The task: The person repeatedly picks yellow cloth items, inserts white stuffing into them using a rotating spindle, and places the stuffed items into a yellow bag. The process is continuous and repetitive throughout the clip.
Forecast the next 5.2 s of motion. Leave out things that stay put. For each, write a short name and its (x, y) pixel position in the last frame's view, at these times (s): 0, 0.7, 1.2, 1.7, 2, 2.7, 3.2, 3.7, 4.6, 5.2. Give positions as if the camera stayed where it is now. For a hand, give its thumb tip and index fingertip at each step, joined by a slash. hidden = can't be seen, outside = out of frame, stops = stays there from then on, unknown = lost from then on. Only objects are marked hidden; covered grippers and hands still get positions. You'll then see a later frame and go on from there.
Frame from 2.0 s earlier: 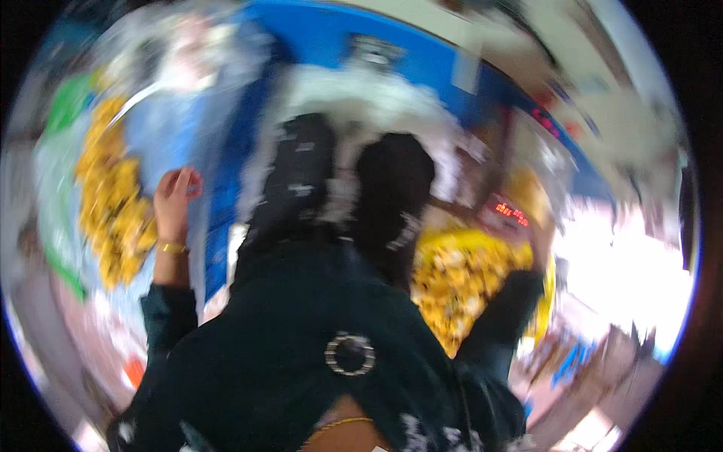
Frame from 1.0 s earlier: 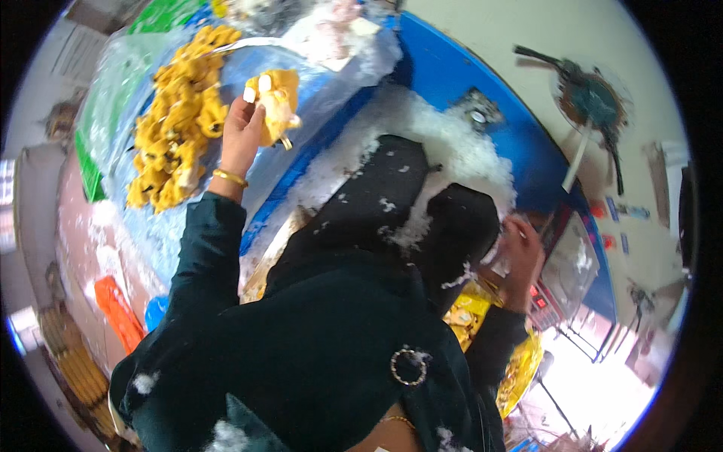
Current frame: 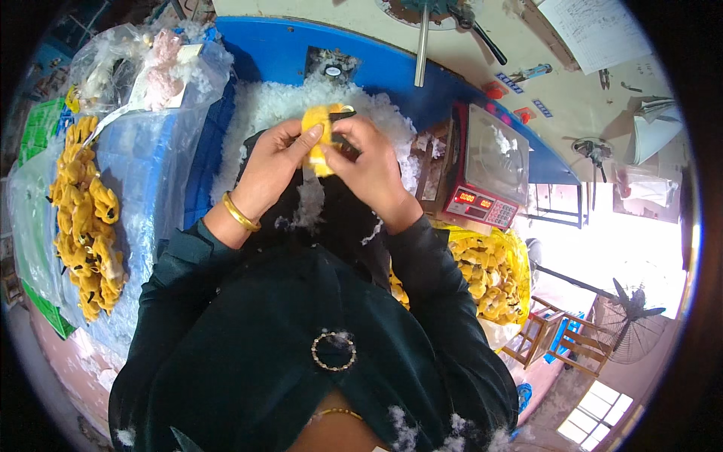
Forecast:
yellow plush toy skin: (321, 138) (357, 168) (417, 92) (402, 83) (418, 102) (396, 85) (400, 88) (395, 119) (407, 90) (397, 88)
left hand: (316, 128)/(323, 134) (362, 165)/(368, 155) (391, 78)/(401, 68) (391, 47)/(397, 41) (390, 74)/(405, 67) (407, 68)/(388, 61) (424, 45)/(411, 45) (417, 81)/(405, 83) (423, 75)/(393, 86) (410, 109)/(386, 90)
right hand: (328, 151)/(334, 128) (369, 182)/(378, 174) (434, 101)/(441, 98) (409, 98)/(418, 97) (435, 112)/(444, 110) (391, 90)/(412, 92) (408, 78)/(417, 97) (397, 110)/(412, 107) (395, 92)/(410, 105) (429, 53)/(414, 66)

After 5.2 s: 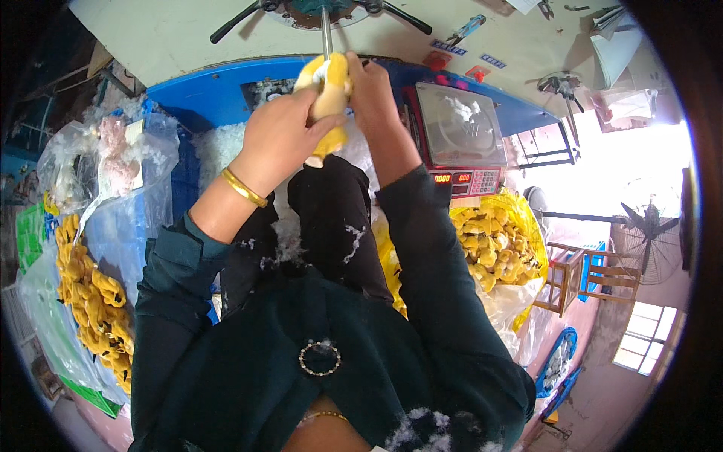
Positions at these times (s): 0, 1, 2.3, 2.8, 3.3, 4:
yellow plush toy skin: (325, 104) (324, 83) (325, 63) (321, 62) (317, 72) (324, 104)
left hand: (340, 124)/(311, 112) (321, 90)/(323, 126) (347, 77)/(349, 80) (336, 71)/(330, 75) (312, 70)/(315, 63) (328, 96)/(343, 101)
right hand: (348, 54)/(339, 72) (335, 54)/(318, 59) (328, 29)/(325, 36) (335, 29)/(327, 41) (344, 48)/(332, 50) (316, 72)/(310, 68)

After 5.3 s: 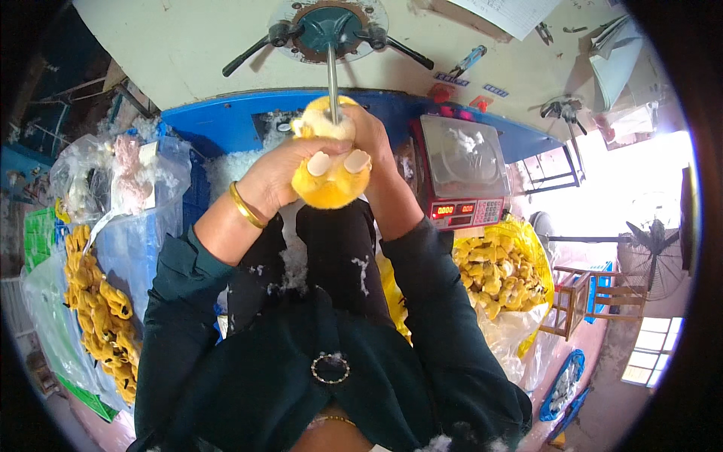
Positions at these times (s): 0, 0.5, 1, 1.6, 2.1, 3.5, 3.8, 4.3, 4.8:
yellow plush toy skin: (329, 153) (379, 161) (460, 166) (438, 174) hidden hidden hidden hidden hidden
yellow plush toy skin: hidden hidden hidden hidden (105, 289) (302, 240) (328, 210) (345, 144) (339, 133)
left hand: (339, 144)/(351, 145) (303, 181)/(323, 193) (291, 212)/(306, 223) (279, 235)/(290, 240) (120, 275)/(115, 285) (289, 227)/(293, 215) (315, 217)/(318, 207) (318, 136)/(320, 125) (313, 112)/(319, 105)
right hand: (334, 109)/(318, 119) (415, 139)/(410, 145) (476, 207)/(489, 207) (445, 198)/(450, 191) (489, 272)/(495, 267) (315, 233)/(321, 240) (342, 197)/(351, 189) (369, 147)/(375, 142) (341, 149)/(357, 147)

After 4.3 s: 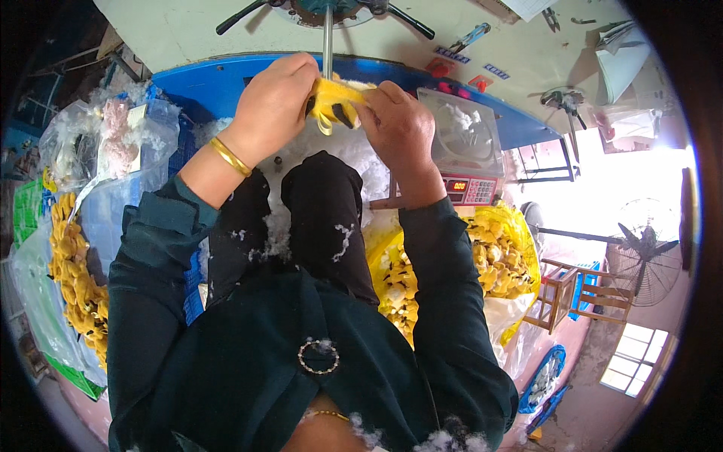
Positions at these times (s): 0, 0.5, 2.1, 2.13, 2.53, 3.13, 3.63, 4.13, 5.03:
yellow plush toy skin: (334, 102) (330, 91) (333, 97) (329, 94) (323, 99) (327, 89) (312, 108) (323, 81) (322, 91)
left hand: (307, 92)/(310, 80) (304, 70)/(311, 63) (338, 80)/(313, 79) (336, 79)/(311, 80) (337, 80)/(309, 100) (335, 112)/(311, 100) (306, 135)/(291, 117) (318, 96)/(309, 124) (324, 124)/(325, 124)
right hand: (360, 106)/(367, 102) (331, 107)/(347, 106) (347, 90)/(346, 77) (345, 87)/(346, 73) (314, 107)/(336, 114) (351, 42)/(348, 60) (355, 87)/(341, 103) (338, 56)/(320, 59) (325, 59)/(318, 58)

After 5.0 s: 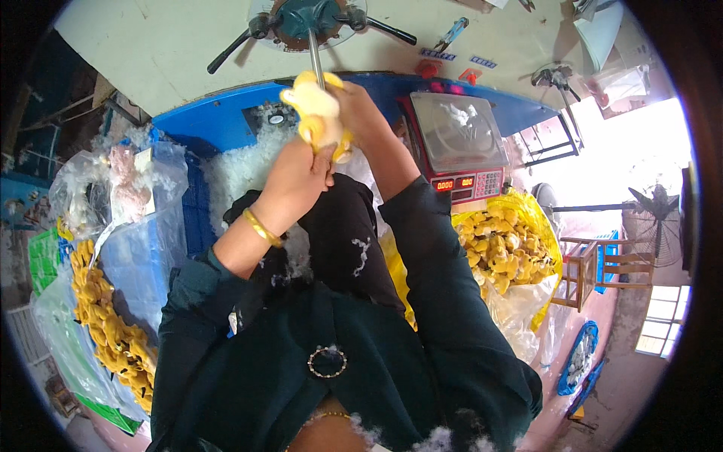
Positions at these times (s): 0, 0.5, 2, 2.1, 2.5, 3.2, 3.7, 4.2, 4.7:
yellow plush toy skin: (319, 113) (313, 115) (318, 120) (326, 107) (319, 125) (317, 113) (334, 148) hidden hidden
pile of yellow toy skins: (108, 323) (108, 323) (108, 323) (108, 323) (108, 323) (108, 323) (108, 323) (94, 331) (109, 310)
left hand: (327, 145)/(327, 145) (330, 133)/(332, 126) (322, 120)/(337, 117) (323, 104)/(341, 104) (326, 116)/(336, 120) (320, 98)/(337, 105) (322, 154)/(352, 154) (89, 242)/(82, 257) (107, 255)/(96, 261)
right hand: (317, 82)/(310, 81) (326, 73)/(317, 82) (306, 86)/(301, 87) (314, 79)/(306, 83) (313, 85)/(303, 89) (317, 71)/(300, 82) (336, 110)/(322, 111) (484, 203)/(492, 199) (450, 221)/(455, 218)

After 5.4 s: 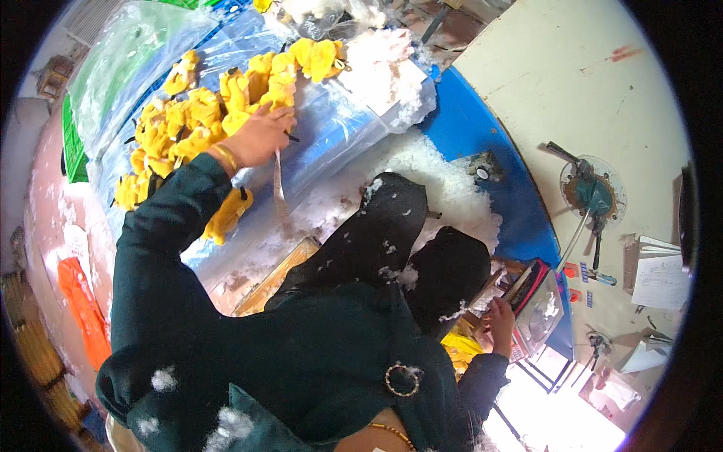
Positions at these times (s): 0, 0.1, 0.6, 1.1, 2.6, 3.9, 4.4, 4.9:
pile of yellow toy skins: (201, 122) (216, 113) stops
white fabric strip: (279, 175) (290, 145) (480, 106) (433, 215) hidden hidden hidden hidden
yellow plush toy skin: hidden hidden hidden hidden (495, 280) (502, 295) (547, 265) (549, 262)
left hand: (274, 150)/(285, 143) (278, 125)/(285, 124) (475, 147)/(472, 141) (457, 230)/(458, 232) (506, 258)/(499, 249) (506, 294)/(508, 288) (547, 253)/(553, 251) (551, 240)/(559, 244)
right hand: (492, 304)/(492, 302) (493, 294)/(493, 290) (471, 225)/(497, 193) (491, 262)/(489, 262) (487, 307)/(507, 296) (502, 302)/(505, 295) (554, 274)/(557, 277) (546, 272)/(550, 275)

